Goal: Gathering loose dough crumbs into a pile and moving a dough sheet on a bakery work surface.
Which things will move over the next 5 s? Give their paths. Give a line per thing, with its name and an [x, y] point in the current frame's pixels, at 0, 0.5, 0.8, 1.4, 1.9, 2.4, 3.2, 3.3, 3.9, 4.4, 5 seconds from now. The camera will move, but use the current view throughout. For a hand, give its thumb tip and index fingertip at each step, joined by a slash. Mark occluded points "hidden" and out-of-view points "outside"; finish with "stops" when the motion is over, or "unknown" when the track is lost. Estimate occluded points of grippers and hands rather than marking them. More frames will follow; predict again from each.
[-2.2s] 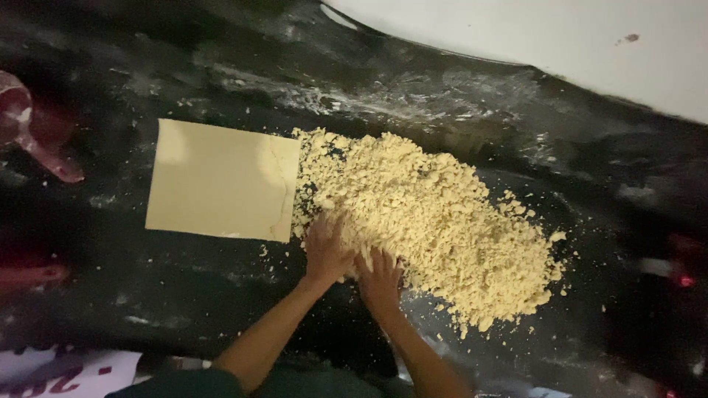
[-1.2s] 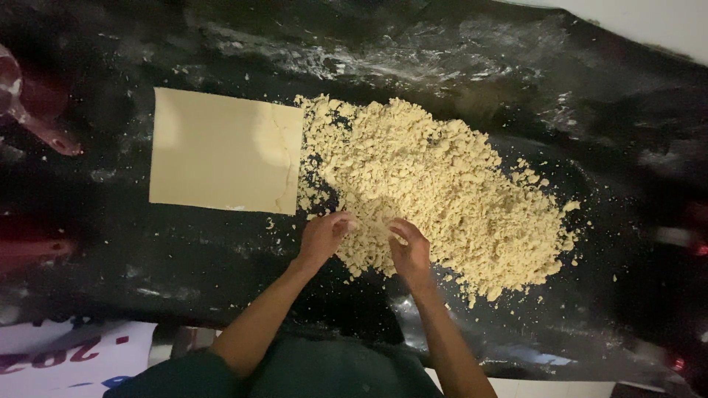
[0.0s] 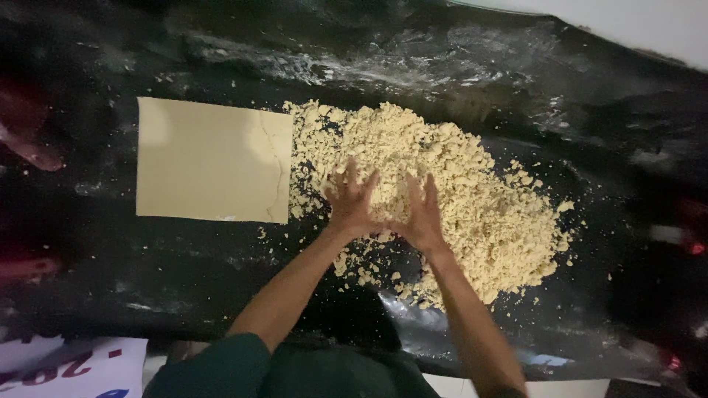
left hand: [383, 218]/[375, 169] [358, 234]/[355, 210] [347, 226]/[344, 210] [356, 239]/[349, 204] [359, 211]/[349, 204] [351, 227]/[342, 200] [350, 177]/[327, 156] [353, 176]/[331, 160] [362, 192]/[354, 203] [370, 213]/[355, 221] [326, 219]/[329, 196]
right hand: [386, 228]/[404, 181] [380, 240]/[379, 211] [368, 235]/[383, 217] [357, 258]/[351, 217] [371, 230]/[376, 219] [356, 233]/[357, 216] [432, 239]/[440, 216] [422, 209]/[434, 187] [374, 199]/[380, 196] [390, 210]/[380, 189] [330, 244]/[331, 217]

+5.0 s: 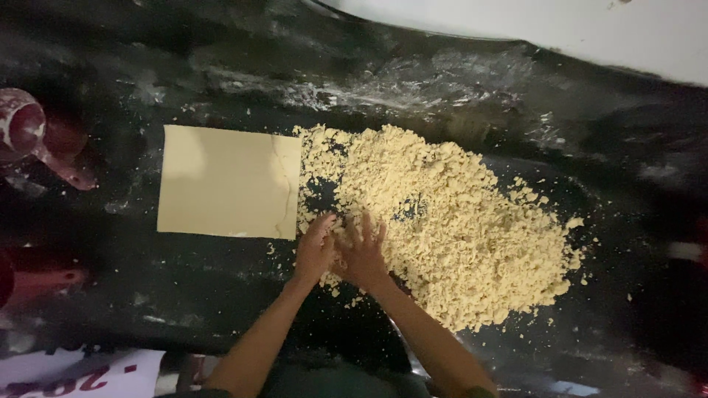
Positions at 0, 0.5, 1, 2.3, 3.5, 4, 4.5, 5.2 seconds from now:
left hand: [331, 235]/[334, 213] [363, 255]/[339, 222] [425, 286]/[428, 252] [377, 178]/[369, 173] [361, 179]/[362, 182] [372, 168]/[365, 167] [384, 177]/[381, 155] [365, 164]/[363, 167]
right hand: [336, 260]/[337, 234] [433, 262]/[419, 247] [461, 235]/[463, 213] [415, 164]/[417, 175] [413, 177]/[427, 155] [421, 142]/[392, 157] [384, 179]/[393, 165] [395, 170]/[395, 173]

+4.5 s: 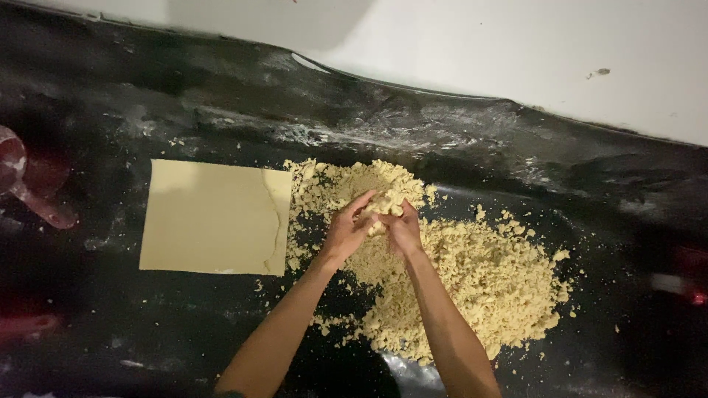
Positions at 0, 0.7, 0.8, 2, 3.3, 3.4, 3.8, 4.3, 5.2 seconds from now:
left hand: [376, 216]/[373, 193] [356, 200]/[355, 203] [354, 200]/[348, 197] [351, 212]/[355, 185] [360, 204]/[362, 203] [364, 210]/[357, 202] [361, 232]/[346, 207] [350, 224]/[348, 225] [354, 238]/[351, 211]
right hand: [375, 215]/[384, 201] [386, 208]/[387, 211] [384, 209]/[389, 201] [381, 223]/[387, 202] [391, 208]/[398, 203] [399, 215]/[394, 205] [366, 257]/[370, 214] [388, 238]/[388, 208] [370, 239]/[361, 205]

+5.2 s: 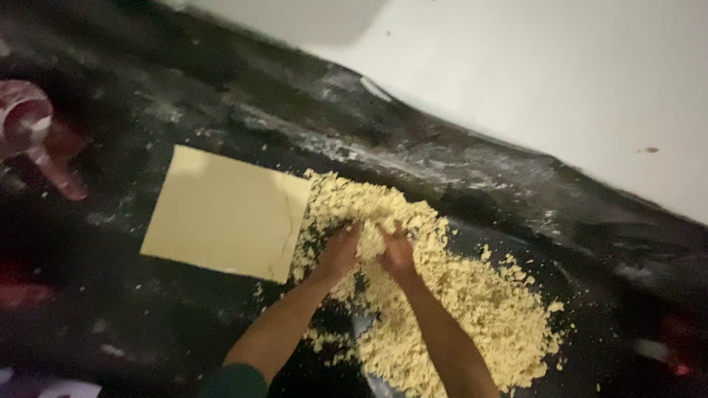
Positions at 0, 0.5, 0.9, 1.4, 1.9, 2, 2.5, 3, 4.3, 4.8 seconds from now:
pile of pale yellow dough crumbs: [420, 286] [414, 288] [418, 282] [407, 275] [412, 281] [408, 274] [402, 271] [406, 274] [401, 272] [391, 268]
left hand: [359, 257]/[362, 229] [361, 232]/[363, 214] [311, 295]/[305, 270] stops
right hand: [374, 260]/[370, 226] [388, 229]/[402, 215] [342, 233]/[370, 207] [341, 275]/[358, 250] [356, 240]/[363, 224] [377, 224]/[382, 216] [350, 303]/[349, 263] [409, 199]/[407, 194] [340, 239]/[340, 214] [362, 262]/[371, 239]

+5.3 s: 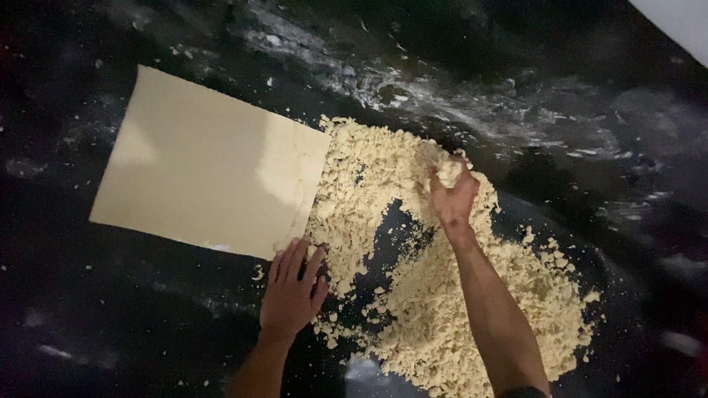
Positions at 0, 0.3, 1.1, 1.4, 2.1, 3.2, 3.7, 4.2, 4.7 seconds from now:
pile of pale yellow dough crumbs: [438, 260] [439, 260] [431, 262] [424, 256] [420, 256] [432, 263] [439, 265] stops
right hand: [430, 174]/[438, 163] [464, 179]/[462, 177] [413, 197]/[428, 171] [357, 184]/[377, 145] [399, 187]/[401, 193] [377, 191]/[375, 159] [384, 274]/[369, 246] [421, 229]/[422, 197] [400, 236]/[396, 214]

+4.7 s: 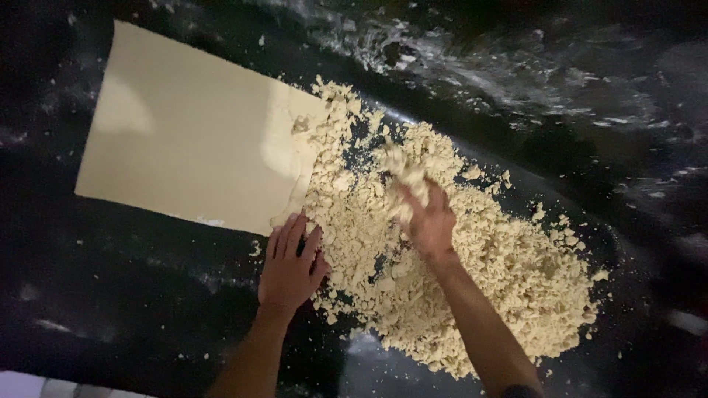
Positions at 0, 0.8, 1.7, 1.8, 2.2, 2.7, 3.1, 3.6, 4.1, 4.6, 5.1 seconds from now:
pile of pale yellow dough crumbs: [442, 243] [433, 233] [436, 233] [435, 232] [440, 234] [438, 230] [436, 228] [439, 231] [436, 228] [439, 236] [437, 234]
right hand: [404, 207]/[400, 184] [391, 167]/[403, 133] [421, 142]/[424, 139] [408, 141]/[415, 118] [352, 261]/[357, 212] [444, 147]/[440, 158] [395, 172]/[414, 139] [389, 233]/[398, 206] [397, 155]/[399, 128] [366, 231]/[364, 217] [435, 178]/[429, 177]

